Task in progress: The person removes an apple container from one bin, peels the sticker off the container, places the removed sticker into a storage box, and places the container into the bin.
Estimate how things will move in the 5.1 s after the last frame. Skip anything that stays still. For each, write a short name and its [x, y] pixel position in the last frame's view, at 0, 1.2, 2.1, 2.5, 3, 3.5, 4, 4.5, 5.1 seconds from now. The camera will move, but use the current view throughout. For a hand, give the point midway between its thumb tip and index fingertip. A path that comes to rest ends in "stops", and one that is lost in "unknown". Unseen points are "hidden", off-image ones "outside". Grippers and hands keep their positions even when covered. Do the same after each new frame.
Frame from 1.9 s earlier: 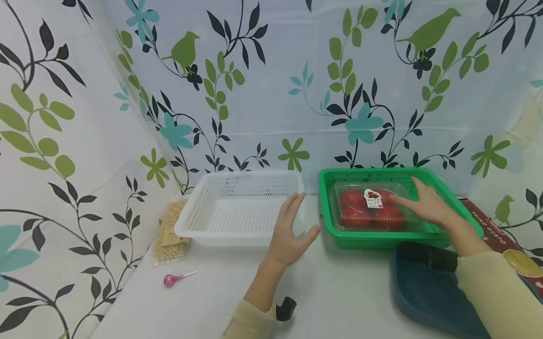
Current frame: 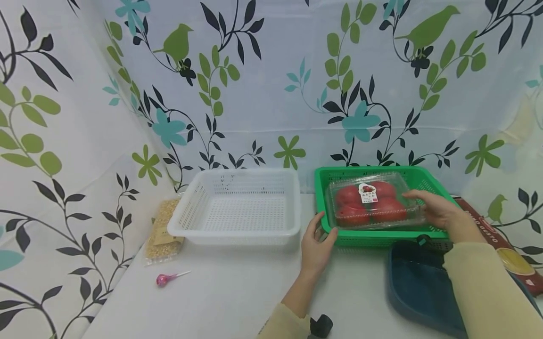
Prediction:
clear plastic container of red fruit: [373, 202] [369, 184] [311, 228] [306, 250] [303, 275] [305, 283] stops
white printed fruit sticker: [368, 193] [367, 168] [310, 213] [304, 235] [301, 261] [303, 269] stops
left hand: [325, 218] [303, 205] [252, 222] [245, 239] [242, 261] [248, 269] [252, 271] [252, 270] [247, 260]
right hand: [401, 191] [404, 175] [350, 217] [346, 232] [348, 253] [347, 265] [345, 270] [344, 270] [351, 255]

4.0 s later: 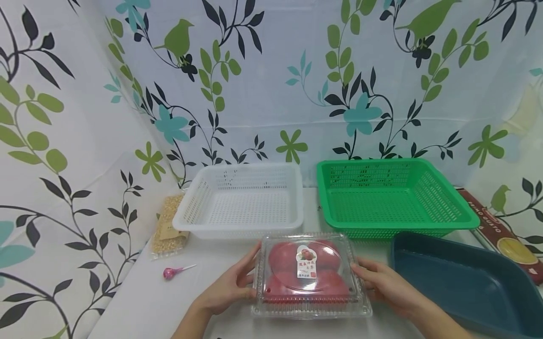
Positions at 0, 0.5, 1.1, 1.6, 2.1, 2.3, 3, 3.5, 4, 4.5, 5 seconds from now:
left hand: [256, 264] [256, 263] [251, 253] [265, 250] [275, 254] stops
right hand: [347, 262] [347, 262] [353, 247] [331, 225] [302, 237] [299, 244] [295, 249] [298, 252] stops

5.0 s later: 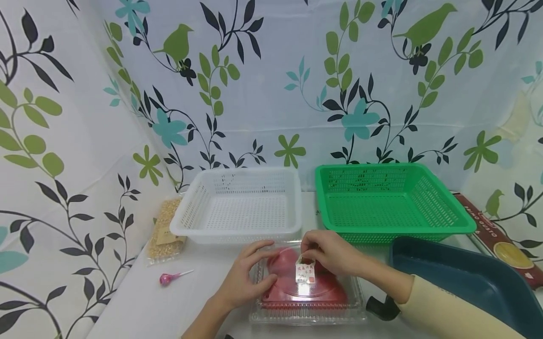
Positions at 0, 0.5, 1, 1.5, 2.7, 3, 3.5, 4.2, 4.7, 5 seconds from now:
white printed fruit sticker: [305, 269] [306, 269] [308, 269] [310, 268] [315, 259] [321, 257] [352, 254] [410, 264] [413, 277] [411, 280]
right hand: [300, 255] [303, 253] [307, 255] [309, 253] [314, 241] [321, 240] [350, 239] [404, 247] [405, 260] [402, 265]

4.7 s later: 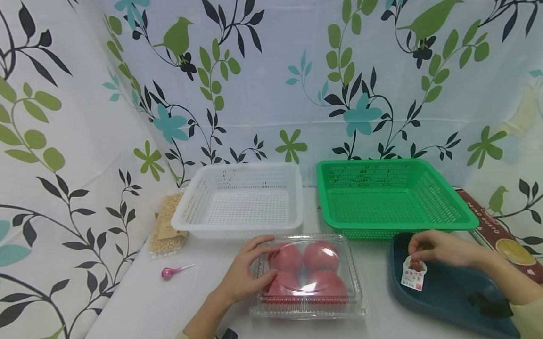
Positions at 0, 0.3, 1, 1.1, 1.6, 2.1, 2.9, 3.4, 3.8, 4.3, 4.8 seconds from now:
left hand: [275, 259] [275, 258] [274, 259] [274, 259] [274, 258] [265, 250] [253, 249] [254, 258] [254, 259] [253, 262] [252, 266]
right hand: [406, 257] [402, 262] [405, 253] [405, 251] [391, 236] [375, 224] [350, 240] [345, 254] [343, 258] stops

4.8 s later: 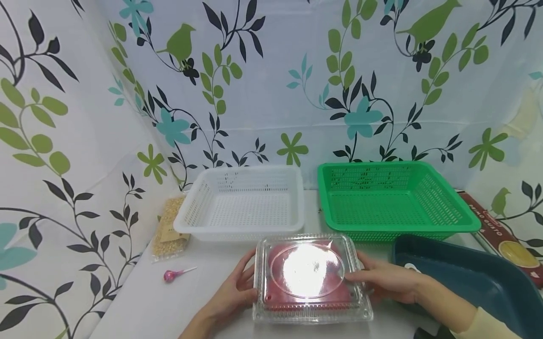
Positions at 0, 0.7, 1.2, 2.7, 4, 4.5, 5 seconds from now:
clear plastic container of red fruit: [309, 277] [304, 277] [305, 267] [288, 226] [266, 190] [256, 189] [249, 189]
left hand: [254, 268] [245, 264] [244, 254] [229, 231] [197, 231] stops
right hand: [343, 260] [346, 260] [347, 248] [326, 212] [297, 180] [284, 178] [271, 177]

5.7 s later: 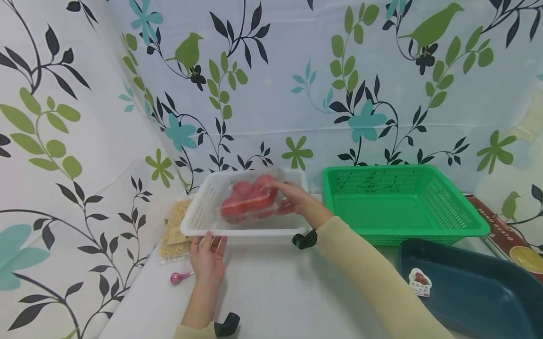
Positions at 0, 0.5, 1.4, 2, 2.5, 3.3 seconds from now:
clear plastic container of red fruit: [251, 200] [248, 201] [241, 203] stops
right hand: [268, 185] [266, 189] [269, 196] [273, 191] [279, 186] [303, 196]

